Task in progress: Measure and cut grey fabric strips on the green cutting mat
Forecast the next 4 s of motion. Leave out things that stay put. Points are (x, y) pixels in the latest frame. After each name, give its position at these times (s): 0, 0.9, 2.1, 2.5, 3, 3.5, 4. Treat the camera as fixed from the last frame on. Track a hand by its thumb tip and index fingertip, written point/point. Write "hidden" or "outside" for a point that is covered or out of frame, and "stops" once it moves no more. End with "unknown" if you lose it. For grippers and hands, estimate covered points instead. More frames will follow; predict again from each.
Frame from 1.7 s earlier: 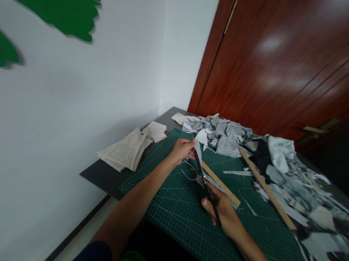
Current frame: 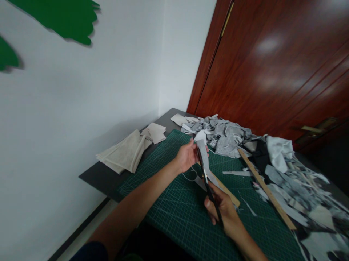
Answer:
black scissors: (208, 186) (201, 190) (217, 178) (209, 182) (214, 178) stops
grey fabric strip: (205, 159) (198, 160) (208, 151) (194, 144) (203, 156) (202, 159) (202, 160)
left hand: (194, 138)/(206, 147) (191, 140)/(188, 142) (210, 150)/(205, 153) (194, 136)/(189, 142) (204, 145)/(198, 148) stops
right hand: (203, 198)/(197, 180) (200, 208)/(195, 188) (217, 187)/(209, 175) (213, 193)/(203, 183) (219, 193)/(208, 176) (212, 194)/(204, 175) (214, 194)/(206, 177)

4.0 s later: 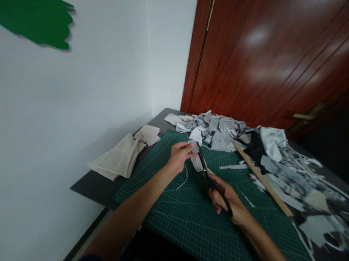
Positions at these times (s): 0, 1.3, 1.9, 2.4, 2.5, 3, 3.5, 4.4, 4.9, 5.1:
black scissors: (209, 178) (209, 179) (208, 179) (210, 178) (217, 176) (228, 170) (227, 177) (222, 161) stops
grey fabric strip: (196, 158) (195, 159) (195, 159) (196, 158) (195, 156) (199, 149) (196, 149) (217, 163) (234, 185) (233, 185)
left hand: (197, 143)/(194, 148) (198, 144)/(193, 150) (198, 144)/(194, 148) (197, 144)/(193, 148) (197, 144)/(193, 148) (199, 148)/(201, 150) (193, 141)/(195, 147) (200, 146)/(200, 153) (228, 185)/(229, 190) (229, 185)/(228, 192)
right hand: (210, 192)/(202, 175) (205, 191)/(200, 174) (204, 193)/(199, 174) (206, 187)/(203, 172) (209, 183)/(210, 169) (230, 183)/(231, 170) (238, 191)/(227, 176) (233, 171)/(224, 175) (254, 167)/(245, 166) (251, 166)/(244, 166)

